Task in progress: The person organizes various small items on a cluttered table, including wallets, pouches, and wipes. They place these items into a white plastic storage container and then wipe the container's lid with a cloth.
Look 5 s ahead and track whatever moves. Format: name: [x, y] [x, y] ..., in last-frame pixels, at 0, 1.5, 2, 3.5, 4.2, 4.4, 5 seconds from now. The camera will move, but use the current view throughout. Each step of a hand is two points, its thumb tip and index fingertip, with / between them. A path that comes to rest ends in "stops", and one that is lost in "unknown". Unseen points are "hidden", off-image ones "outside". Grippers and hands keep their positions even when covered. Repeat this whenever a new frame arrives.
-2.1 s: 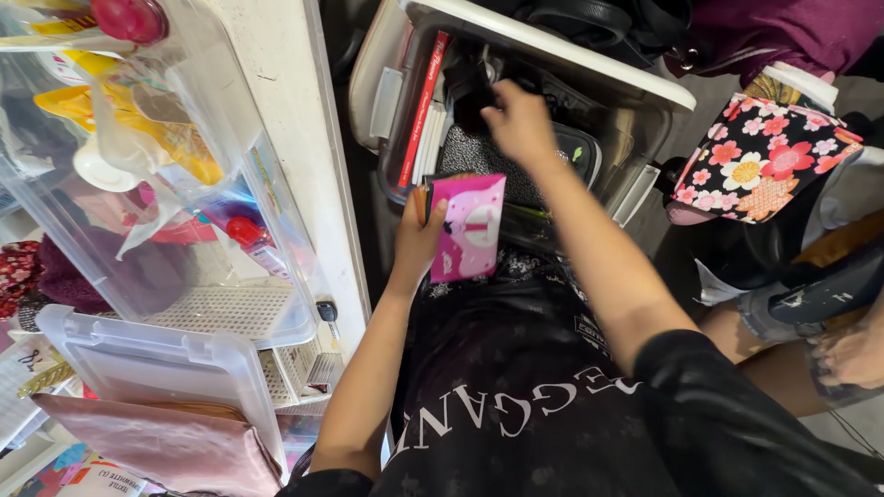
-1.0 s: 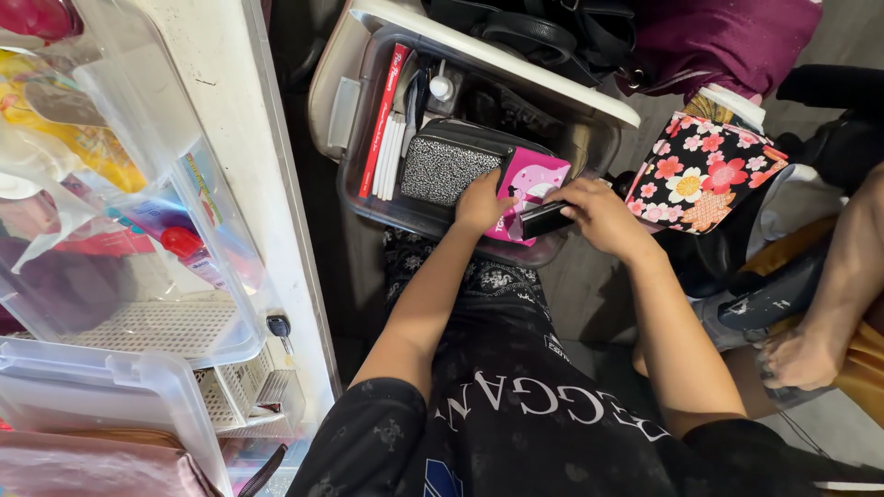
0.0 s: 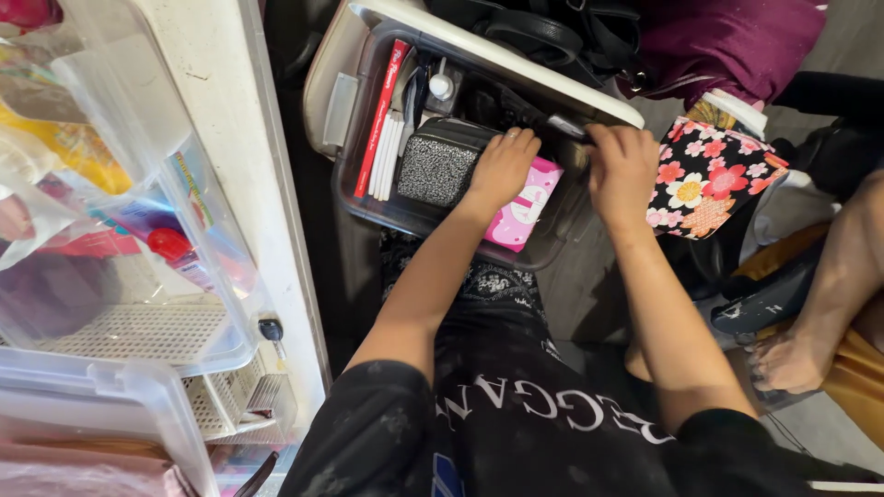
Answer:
pink cartoon wallet: [525, 204] [514, 216] [524, 214] [506, 255] [514, 172] [512, 148] [513, 127]
small black wallet: [569, 130] [547, 140] hidden hidden hidden hidden hidden
black-and-white speckled pouch: [445, 168] [445, 168] [445, 168] [445, 168] [445, 168] [445, 168] [474, 198]
left hand: [524, 156]/[533, 139] [526, 151]/[518, 150] [507, 217]/[483, 203] [494, 140]/[506, 129] [473, 132]/[484, 115] [473, 136]/[477, 121] [492, 132]/[493, 122]
right hand: [591, 151]/[591, 130] [563, 164]/[562, 145] [579, 162]/[585, 140] [556, 258]/[532, 238] [568, 199]/[562, 172] [559, 171]/[553, 151] [529, 190]/[531, 164]

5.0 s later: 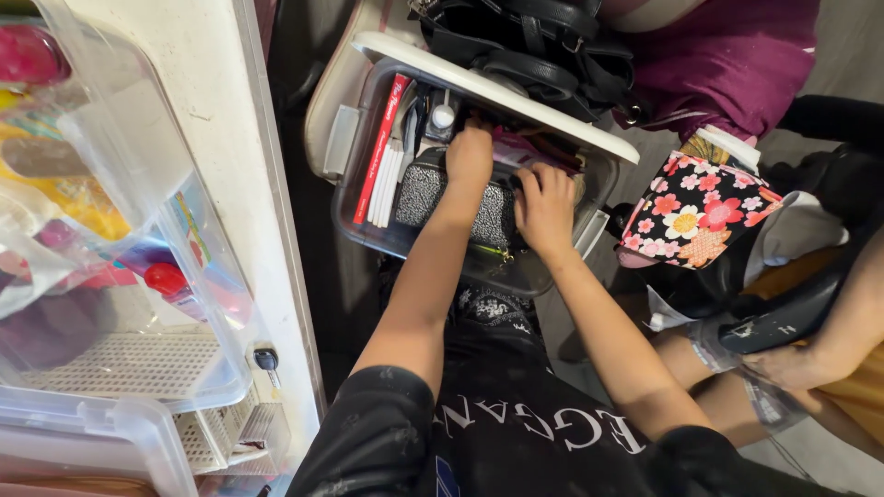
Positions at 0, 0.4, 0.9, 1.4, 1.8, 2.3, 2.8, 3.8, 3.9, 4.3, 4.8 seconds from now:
black-and-white speckled pouch: [467, 204] [467, 205] [472, 190] [422, 207] stops
dark brown leather wallet: hidden hidden hidden hidden outside outside outside [157, 492] [168, 485] [144, 484] [147, 481]
left hand: [483, 141]/[485, 131] [468, 163]/[468, 141] [437, 271]/[436, 242] outside outside outside outside outside outside outside outside
right hand: [520, 196]/[522, 170] [518, 169]/[521, 142] [527, 234]/[523, 217] [353, 307]/[333, 289] [284, 329]/[281, 297] [302, 349]/[310, 327] [260, 375]/[278, 352] [173, 475]/[183, 435] [182, 466]/[195, 430] [154, 467]/[167, 428] [156, 466]/[163, 432]

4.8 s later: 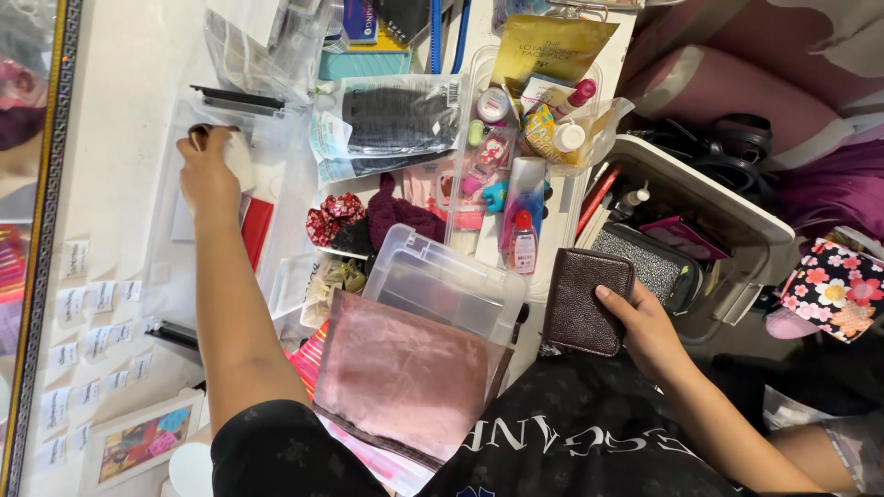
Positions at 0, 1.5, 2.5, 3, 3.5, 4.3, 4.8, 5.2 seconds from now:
black-and-white speckled pouch: [644, 265] [644, 265] [644, 265] [644, 265] [644, 265] [694, 272] [669, 254] [669, 254]
dark brown leather wallet: [588, 301] [757, 306] [762, 258] [755, 218] [767, 220] [767, 220] [782, 240] [777, 239]
tan and cream wallet: [207, 138] [752, 265] [706, 280] [688, 269] [715, 258] [741, 248] [773, 289] [805, 262]
left hand: [219, 168]/[228, 137] [745, 293]/[760, 257] [721, 273]/[683, 263] [689, 262]/[673, 262] [693, 268]/[682, 259] [695, 247]/[694, 223] [733, 260]/[726, 221] [721, 259]/[716, 223]
right hand: [605, 290]/[592, 279] [756, 310]/[772, 302] [752, 263]/[749, 251] [761, 232]/[762, 220] [759, 244]/[772, 229] [764, 263]/[777, 240] [793, 304]/[808, 282] [827, 277]/[850, 256]

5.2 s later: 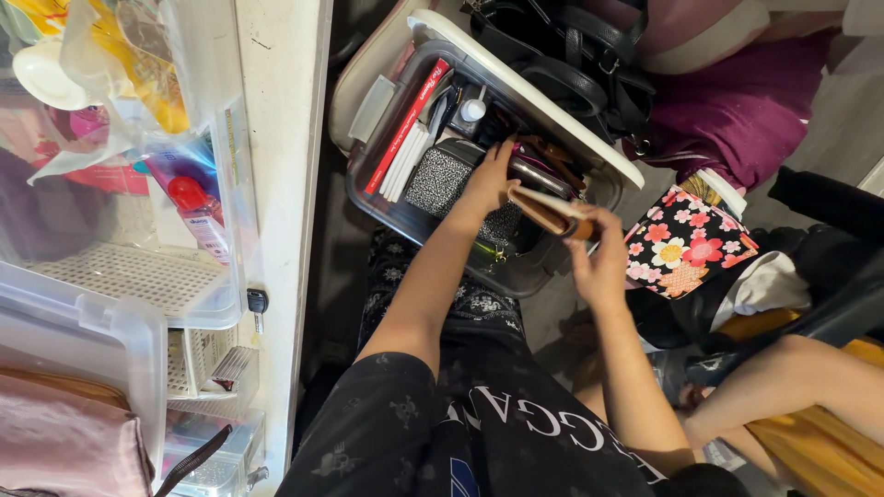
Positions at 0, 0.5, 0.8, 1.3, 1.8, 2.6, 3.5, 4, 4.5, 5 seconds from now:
black-and-white speckled pouch: [453, 186] [476, 218] [440, 241] [440, 241] [440, 241] [440, 241] [461, 200] [469, 196] stops
tan and cream wallet: [552, 213] [498, 149] [508, 143] [493, 146] [491, 205] [518, 224] [570, 222] [552, 242] [532, 240] [533, 235]
left hand: [516, 182]/[511, 134] [485, 166]/[484, 143] [457, 185]/[450, 151] [454, 184]/[437, 140] [434, 174]/[435, 163] [504, 233]/[500, 214] [477, 210]/[518, 193] [473, 209]/[517, 191] [480, 207]/[509, 181] [474, 211]/[506, 182]
right hand: [565, 235]/[587, 212] [521, 172]/[510, 157] [526, 167]/[510, 154] [510, 169]/[490, 150] [497, 208]/[495, 180] [534, 233]/[506, 222] [579, 236]/[596, 200] [562, 247]/[572, 225] [540, 240]/[559, 224] [549, 235]/[564, 212]

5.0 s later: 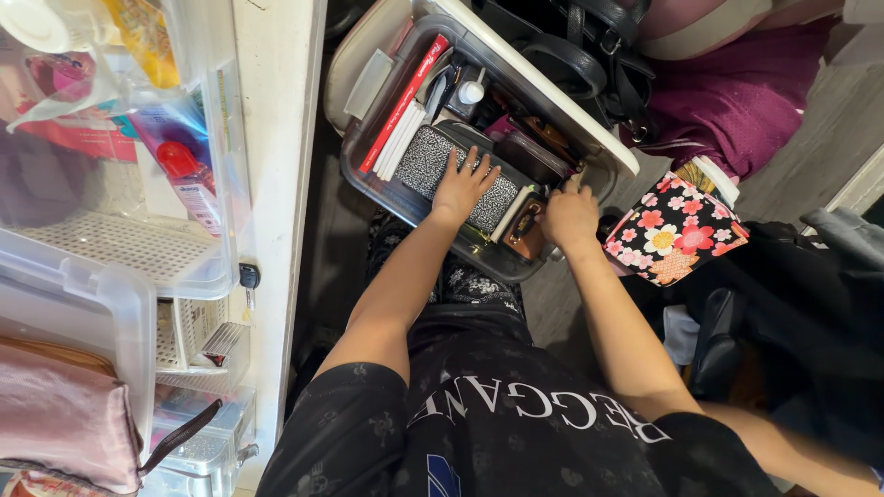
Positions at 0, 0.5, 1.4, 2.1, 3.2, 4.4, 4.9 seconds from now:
black-and-white speckled pouch: [460, 177] [469, 146] [469, 146] [469, 146] [469, 146] hidden hidden
tan and cream wallet: [524, 225] [501, 172] stops
red and striped long wallet: hidden hidden outside outside [491, 156] [412, 177] [340, 199]
left hand: [466, 194]/[499, 166] [468, 234]/[487, 198] outside outside [404, 277]/[360, 207] [154, 414]/[110, 367] outside
right hand: [540, 218]/[555, 196] [524, 235]/[533, 193] [366, 270]/[372, 237] [411, 296]/[435, 279] [542, 161]/[577, 124] [409, 194]/[413, 163] [369, 200]/[379, 183]

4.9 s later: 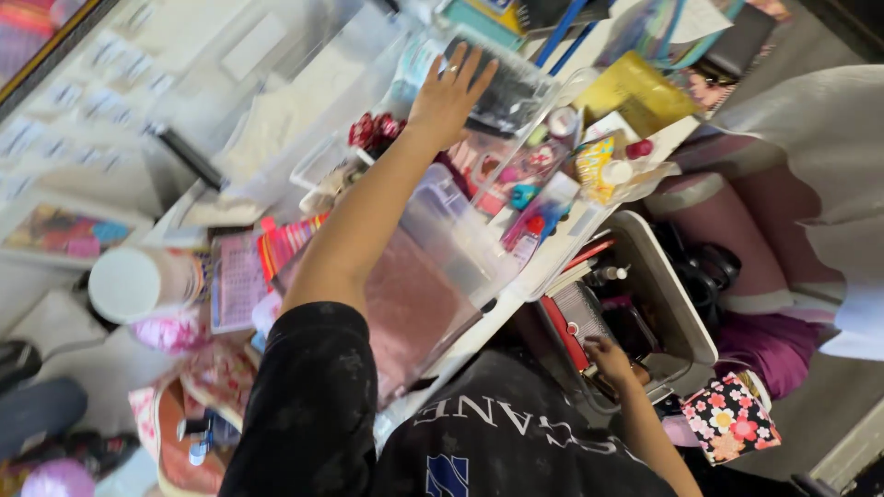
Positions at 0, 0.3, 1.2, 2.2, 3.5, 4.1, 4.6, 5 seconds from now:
plastic pack of black masks: [486, 88] [453, 102] hidden [311, 159] [289, 292] [334, 251] [222, 392] [295, 355]
plastic pack of black masks: hidden hidden [395, 126] [395, 126] [416, 35] [267, 197] [188, 346] [219, 305]
small clear pack of black masks: hidden hidden hidden hidden [347, 106] [347, 106] [417, 83] [430, 59]
left hand: [466, 139]/[494, 62] [432, 135]/[468, 73] unknown
right hand: [577, 336]/[577, 329] [592, 373]/[592, 374] [549, 206]/[537, 190] [346, 263]/[308, 194] [447, 79]/[449, 41] [309, 239]/[291, 191] [422, 117]/[419, 55] [436, 82]/[430, 41]

